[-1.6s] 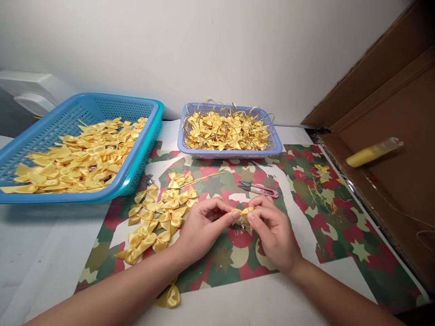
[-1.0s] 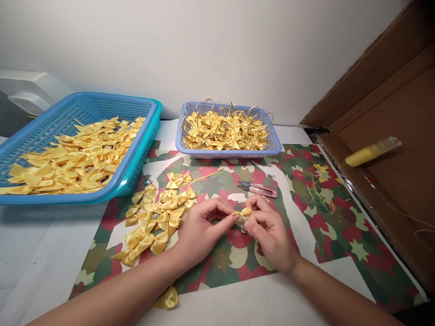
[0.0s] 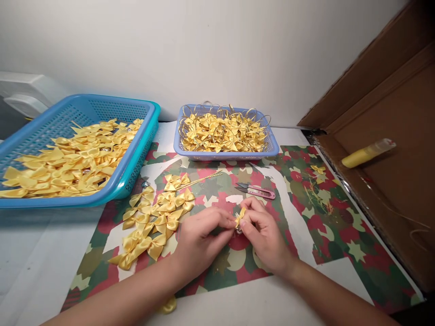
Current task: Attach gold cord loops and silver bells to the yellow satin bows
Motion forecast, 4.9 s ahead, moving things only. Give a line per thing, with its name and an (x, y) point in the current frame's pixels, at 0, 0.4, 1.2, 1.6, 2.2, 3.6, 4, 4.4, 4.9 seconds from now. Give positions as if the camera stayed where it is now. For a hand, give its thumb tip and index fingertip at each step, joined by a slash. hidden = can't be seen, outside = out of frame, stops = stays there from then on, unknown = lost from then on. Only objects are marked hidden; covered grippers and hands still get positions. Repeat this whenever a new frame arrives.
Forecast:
yellow satin bow with silver bell: (239, 219) (239, 218) (240, 228) (240, 218) (239, 213) (245, 232) (243, 237) (240, 235) (238, 233)
sewing needle with yellow thread: hidden hidden hidden (278, 196) (259, 200) (265, 219) (243, 199) (243, 200) (237, 179)
left hand: (232, 227)/(235, 233) (230, 223)/(230, 229) (235, 231)/(237, 242) (229, 223)/(232, 235) (239, 215)/(234, 216) (239, 229)/(235, 234) (236, 242)/(241, 248) (239, 237)/(239, 240) (242, 256)/(241, 224)
right hand: (241, 220)/(251, 236) (236, 237)/(253, 224) (240, 215)/(242, 228) (283, 191)/(276, 200) (270, 204)/(264, 219) (292, 185)/(295, 206) (244, 180)/(245, 190) (246, 194)/(242, 197) (235, 172)/(239, 178)

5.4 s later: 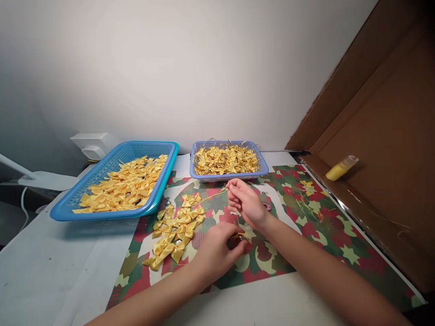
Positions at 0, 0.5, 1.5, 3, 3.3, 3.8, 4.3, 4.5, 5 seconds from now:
yellow satin bow with silver bell: (239, 236) (241, 228) (238, 243) stops
gold cord piece: hidden hidden hidden (209, 199) (213, 194) (224, 221) (232, 223) (232, 209) (234, 226)
sewing needle with yellow thread: (231, 194) (240, 185) (230, 198) hidden hidden (230, 198) stops
left hand: (244, 240)/(246, 240) (244, 232)/(243, 223) (236, 252)/(237, 247) (201, 200)/(200, 203) (204, 197)/(203, 199) (233, 228)/(228, 236) (218, 235)/(218, 247) (220, 217)/(221, 226) (235, 220)/(226, 225)
right hand: (227, 185)/(229, 189) (236, 178)/(240, 181) (226, 194)/(229, 193) (217, 193)/(216, 195) (222, 188)/(221, 194) (243, 200)/(239, 206) (248, 209)/(242, 214) (248, 214)/(241, 213) (240, 227)/(242, 231)

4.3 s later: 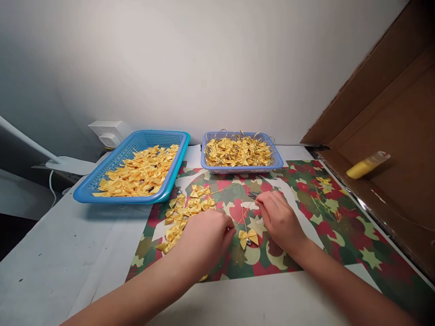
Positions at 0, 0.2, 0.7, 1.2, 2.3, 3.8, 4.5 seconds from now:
gold cord piece: (243, 216) (244, 202) (246, 218) (249, 226) (252, 231) (258, 231) (258, 233)
left hand: (229, 226)/(228, 238) (231, 209)/(232, 217) (247, 213)/(238, 217) (257, 221)/(245, 227) (255, 219)/(245, 221) (246, 241)/(241, 235) (248, 235)/(241, 231)
right hand: (261, 202)/(254, 207) (261, 207)/(253, 206) (253, 220)/(255, 224) (256, 218)/(261, 222) (252, 226)/(254, 229) (259, 230)/(261, 240) (255, 227)/(257, 240)

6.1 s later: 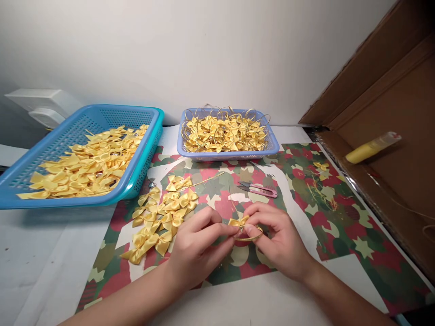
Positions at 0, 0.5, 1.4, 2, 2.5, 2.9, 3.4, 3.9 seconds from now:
yellow satin bow with silver bell: (239, 223) (238, 223) (237, 224) (240, 224) (237, 226) (237, 227) (228, 215) (233, 210)
gold cord piece: (249, 235) (249, 236) (246, 236) (240, 236) (232, 230) (233, 234) (229, 206) (224, 211)
sewing needle with yellow thread: (229, 186) (229, 186) (229, 186) (229, 186) (229, 186) (229, 186) (298, 246) hidden
left hand: (231, 230)/(239, 232) (233, 230)/(237, 232) (237, 227)/(230, 231) (245, 231)/(236, 231) (237, 232)/(233, 237) (235, 236)/(234, 242) (230, 217)/(221, 223) (230, 214)/(222, 220)
right hand: (246, 225)/(243, 241) (247, 225)/(243, 242) (244, 225)/(240, 240) (245, 228)/(248, 242) (246, 220)/(240, 214) (242, 224)/(243, 236) (286, 249)/(276, 263) (242, 224)/(238, 216)

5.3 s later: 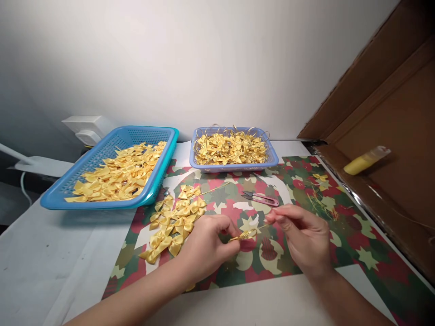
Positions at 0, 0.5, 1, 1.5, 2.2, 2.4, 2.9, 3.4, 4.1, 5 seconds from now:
yellow satin bow with silver bell: (245, 235) (240, 231) (232, 218) (234, 223) (252, 264) (241, 235) (233, 221) (234, 223) stops
gold cord piece: (238, 237) (243, 222) (232, 203) (229, 208) (254, 244) (242, 220) (232, 207) stops
sewing needle with yellow thread: (262, 226) (261, 223) (247, 242) hidden hidden hidden (245, 226) stops
left hand: (234, 241)/(236, 247) (237, 233)/(233, 235) (233, 216)/(220, 222) (234, 224)/(222, 224) (251, 260)/(238, 255) (243, 235)/(229, 237) (233, 219)/(220, 227) (234, 219)/(221, 227) (235, 221)/(219, 230) (235, 224)/(222, 232)
right hand: (273, 215)/(273, 214) (272, 218)/(270, 218) (259, 253)/(254, 259) (243, 229)/(242, 240) (237, 216)/(237, 223) (248, 211)/(246, 209) (250, 231)/(246, 232) stops

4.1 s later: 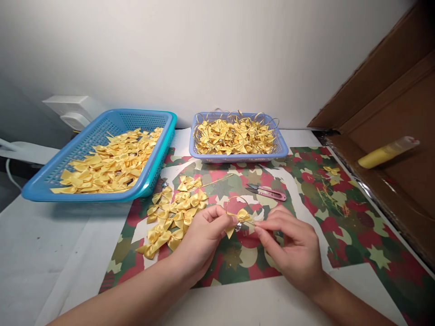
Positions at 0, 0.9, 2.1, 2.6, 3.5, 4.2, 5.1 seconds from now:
yellow satin bow with silver bell: (239, 220) (239, 223) (239, 226) (238, 227) (240, 235) (239, 233) (239, 227)
gold cord piece: (236, 204) (234, 205) (234, 208) (233, 208) (236, 214) (237, 211) (236, 209)
left hand: (240, 218)/(222, 228) (240, 221)/(225, 229) (241, 223)/(235, 226) (240, 224)/(233, 228) (243, 234)/(238, 232) (241, 231)/(235, 230) (242, 225)/(229, 229)
right hand: (259, 228)/(253, 232) (259, 229)/(254, 233) (253, 228)/(252, 236) (250, 228)/(251, 234) (251, 233)/(251, 236) (250, 230)/(251, 234) (251, 226)/(252, 232)

